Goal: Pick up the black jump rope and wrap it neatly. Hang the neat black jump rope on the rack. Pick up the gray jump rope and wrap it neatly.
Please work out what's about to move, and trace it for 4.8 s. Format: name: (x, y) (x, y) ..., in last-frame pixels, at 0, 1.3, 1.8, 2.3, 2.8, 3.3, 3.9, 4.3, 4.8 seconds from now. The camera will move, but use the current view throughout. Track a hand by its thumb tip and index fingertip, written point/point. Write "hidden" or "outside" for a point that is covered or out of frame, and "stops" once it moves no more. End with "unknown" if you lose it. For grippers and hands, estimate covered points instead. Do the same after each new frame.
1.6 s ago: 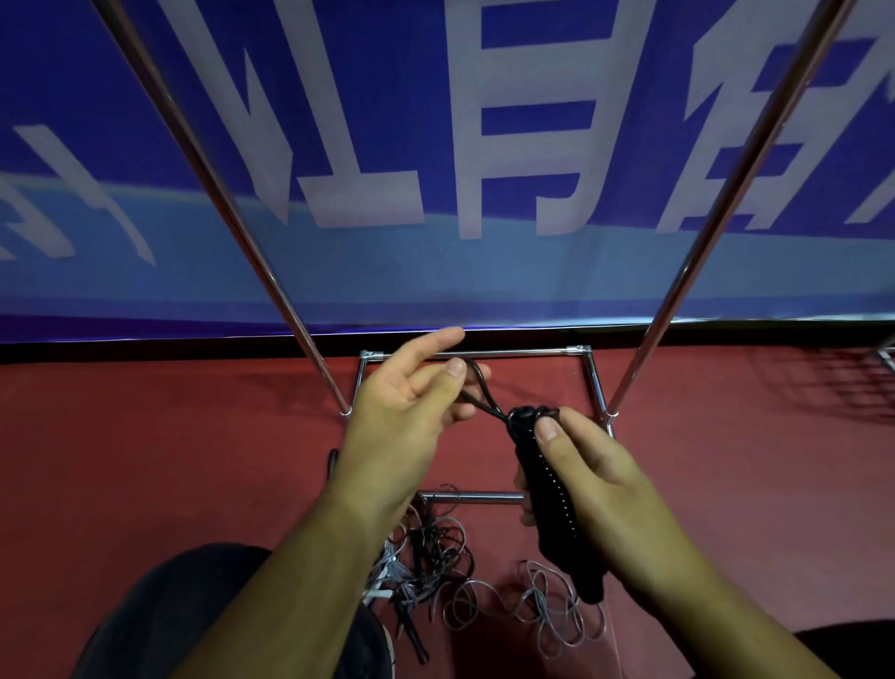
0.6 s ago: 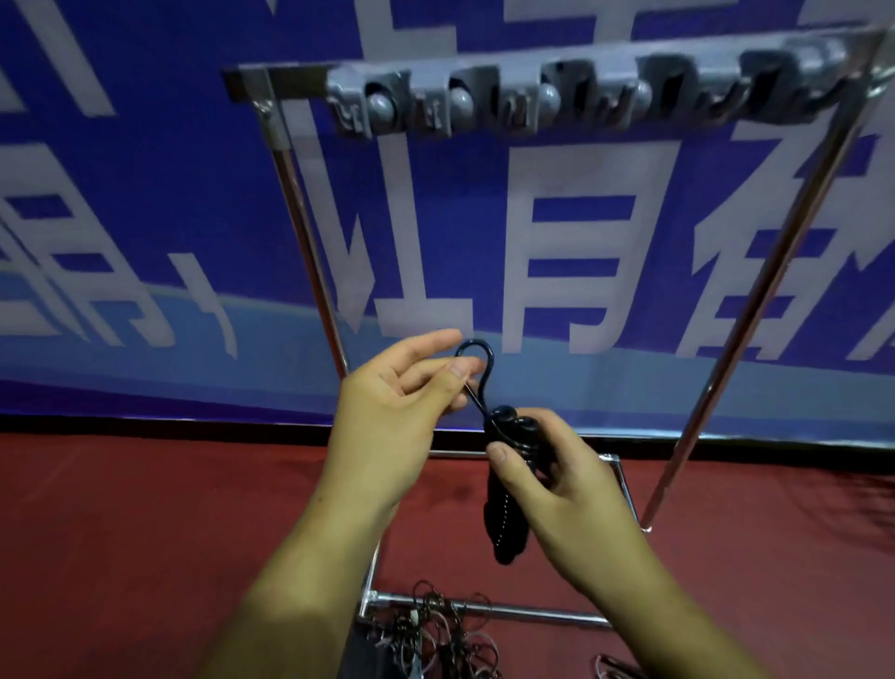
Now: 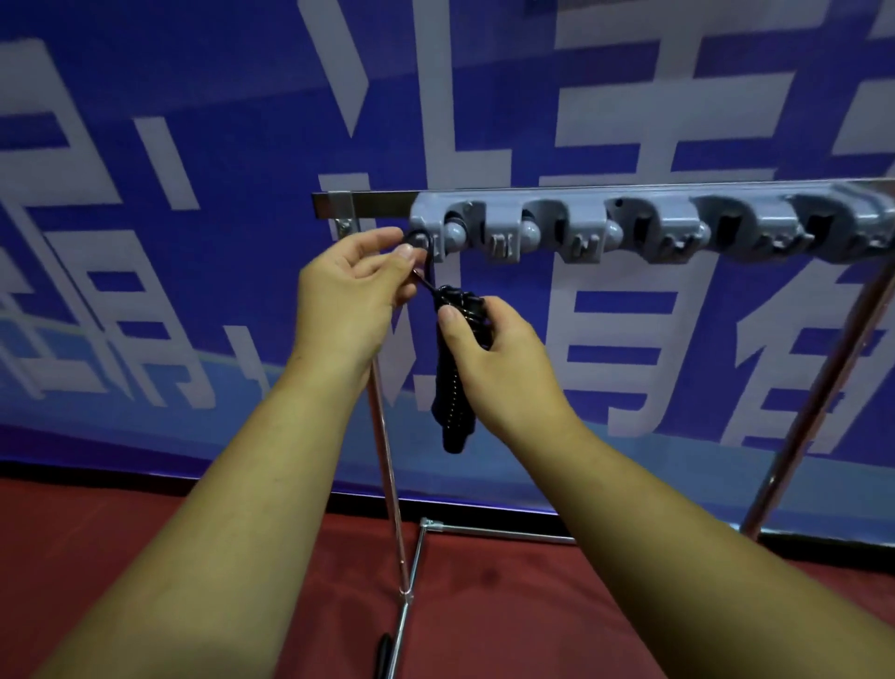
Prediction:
left hand: (405, 251)/(403, 236) (426, 596)/(434, 590) outside outside outside outside outside (514, 661)/(525, 664) (560, 573)/(572, 583)
right hand: (447, 305)/(447, 322) (477, 630)/(471, 644) (434, 672)/outside outside outside outside outside outside (622, 675)/outside

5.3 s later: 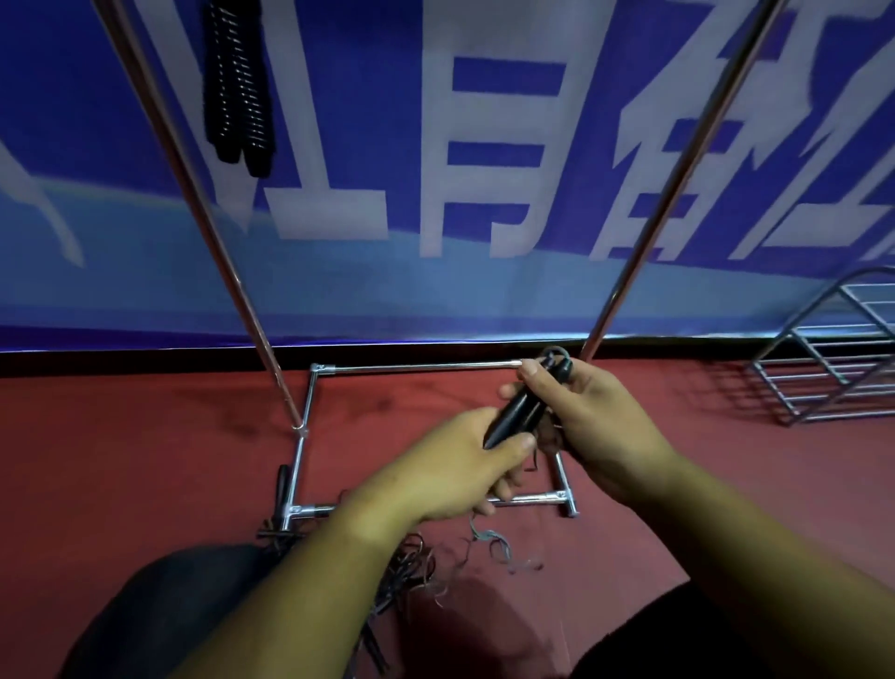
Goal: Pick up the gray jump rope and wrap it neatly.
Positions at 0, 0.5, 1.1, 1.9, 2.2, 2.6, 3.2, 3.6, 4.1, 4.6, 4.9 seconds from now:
gray jump rope with black handles: (526, 406) (493, 409) (471, 388) (471, 413) (466, 379) (500, 387) (496, 378) (504, 377) (503, 408) (488, 403) (524, 425)
left hand: (532, 436)/(535, 444) (501, 404)/(507, 431) (477, 373)/(499, 406) (489, 390)/(496, 435) (470, 348)/(507, 388) (510, 356)/(527, 402) (519, 395)/(527, 398) (525, 385)/(534, 400) (525, 403)/(511, 438) (488, 368)/(474, 438) (494, 399)/(490, 433)
right hand: (525, 362)/(517, 383) (549, 402)/(544, 415) (568, 372)/(533, 394) (538, 386)/(551, 415) (535, 383)/(526, 418) (496, 418)/(495, 427) (505, 408)/(508, 429) (504, 406)/(502, 415) (481, 452)/(489, 470) (485, 440)/(483, 481) (517, 381)/(498, 462)

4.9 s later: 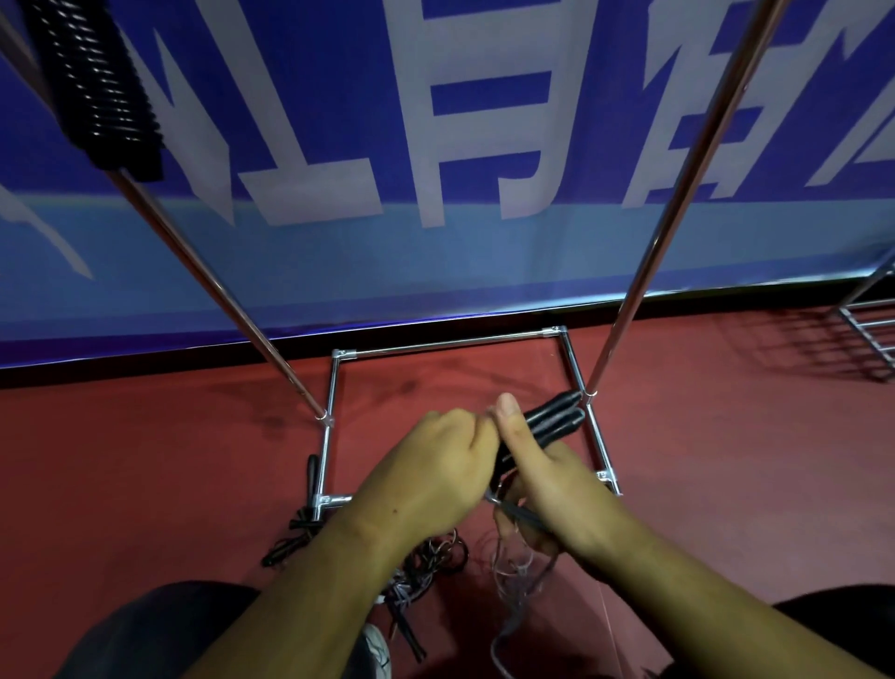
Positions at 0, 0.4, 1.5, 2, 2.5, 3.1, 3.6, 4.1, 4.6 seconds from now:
gray jump rope with black handles: (531, 431) (520, 435) (535, 419) (517, 404) (518, 399) (533, 399) (540, 403) (537, 397) (502, 359)
left hand: (486, 409)/(478, 457) (502, 381)/(521, 479) (500, 371)/(518, 421) (467, 359)/(482, 424) (472, 344)/(460, 413) (482, 346)/(478, 406) (506, 368)/(502, 425) (507, 362)/(500, 419) (455, 334)/(474, 397)
right hand: (503, 396)/(489, 492) (520, 388)/(513, 457) (530, 376)/(508, 456) (509, 377)/(472, 459) (455, 469)/(477, 499) (501, 392)/(487, 478) (519, 385)/(513, 467) (547, 356)/(532, 472) (473, 429)/(433, 457)

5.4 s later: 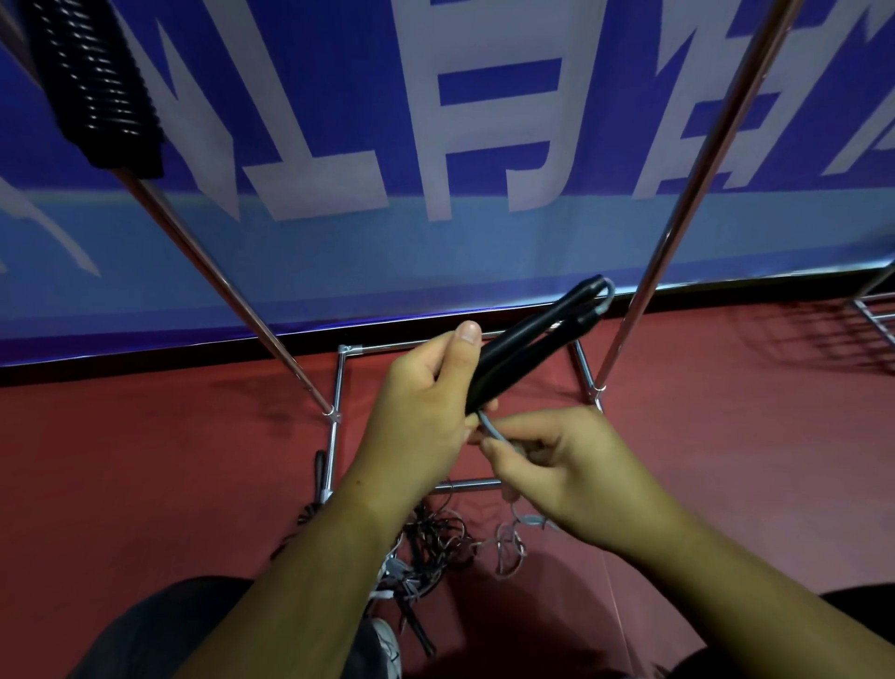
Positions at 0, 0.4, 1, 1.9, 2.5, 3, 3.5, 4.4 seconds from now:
gray jump rope with black handles: (520, 353) (513, 425) (532, 468) (587, 522) (548, 404) (516, 401) (566, 410) (578, 404)
left hand: (469, 325)/(502, 373) (502, 388)/(485, 426) (538, 421)/(532, 459) (572, 524)/(553, 538) (506, 386)/(508, 421) (489, 370)/(496, 390) (504, 375)/(520, 405) (521, 367)/(553, 390)
right hand: (485, 444)/(486, 475) (494, 470)/(532, 485) (508, 429)/(553, 456) (516, 432)/(593, 450) (532, 405)/(548, 443) (499, 420)/(506, 472) (533, 365)/(561, 462) (518, 383)/(515, 442)

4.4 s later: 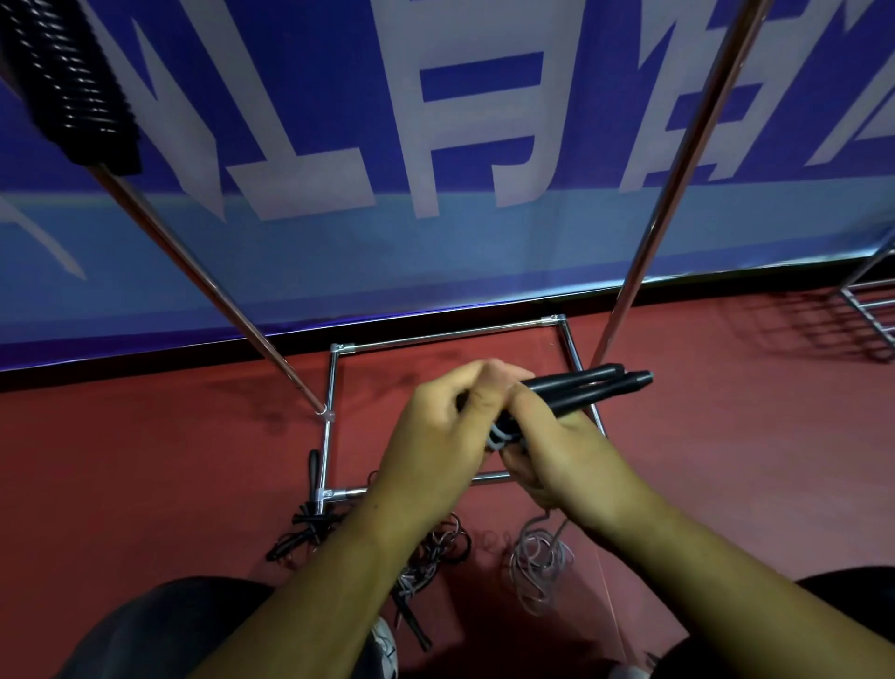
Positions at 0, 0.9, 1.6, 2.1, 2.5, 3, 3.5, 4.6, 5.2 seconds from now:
gray jump rope with black handles: (557, 398) (531, 383) (557, 387) (560, 398) (548, 403) (513, 384) (499, 372) (382, 397) (422, 406)
left hand: (499, 362)/(534, 384) (501, 379)/(498, 360) (524, 403)/(526, 378) (463, 368)/(513, 405) (462, 347)/(512, 399) (437, 334)/(480, 377) (436, 336)/(484, 376) (342, 354)/(361, 395) (371, 337)/(380, 395)
right hand: (498, 378)/(494, 437) (514, 354)/(501, 488) (532, 352)/(555, 436) (510, 367)/(518, 434) (497, 376)/(446, 402) (474, 391)/(496, 480) (468, 408)/(449, 414) (498, 509)/(500, 417) (500, 372)/(541, 430)

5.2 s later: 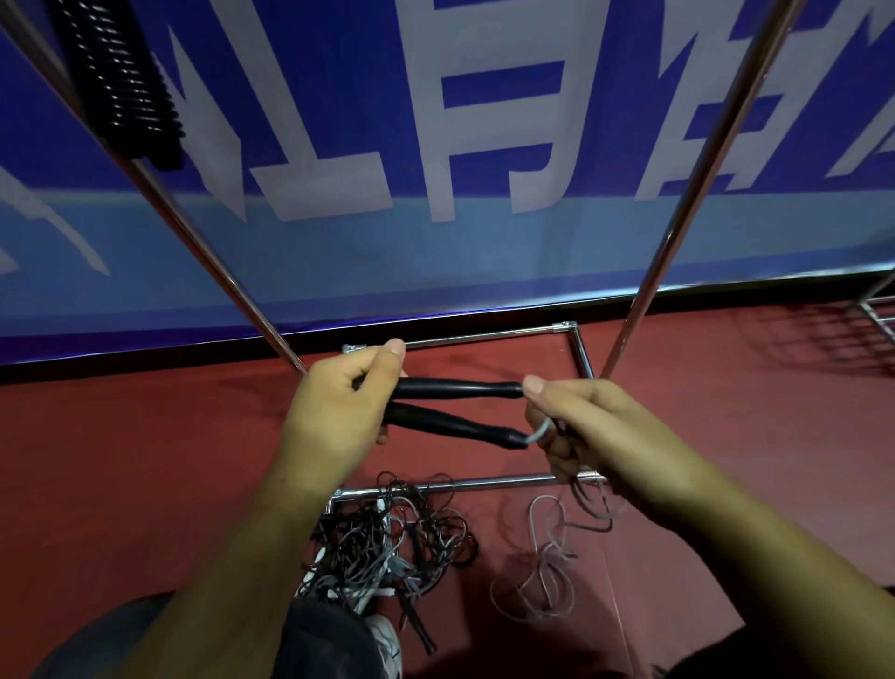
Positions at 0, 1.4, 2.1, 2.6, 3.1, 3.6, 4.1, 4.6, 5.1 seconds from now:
gray jump rope with black handles: (441, 406) (420, 394) (432, 392) (485, 419) (515, 439) (454, 357) (503, 388) (514, 401) (478, 376)
left hand: (392, 337)/(399, 395) (355, 327)/(350, 391) (369, 326)/(353, 393) (444, 359)/(454, 416) (523, 447)/(498, 479) (431, 348)/(466, 396) (490, 377)/(508, 417) (493, 386)/(495, 446) (451, 345)/(474, 423)
right hand: (520, 374)/(558, 433) (517, 398)/(519, 413) (537, 396)/(505, 375) (524, 375)/(576, 427) (528, 374)/(577, 429) (562, 332)/(585, 409) (491, 424)/(493, 442) (488, 455)/(482, 478) (476, 442)/(492, 493)

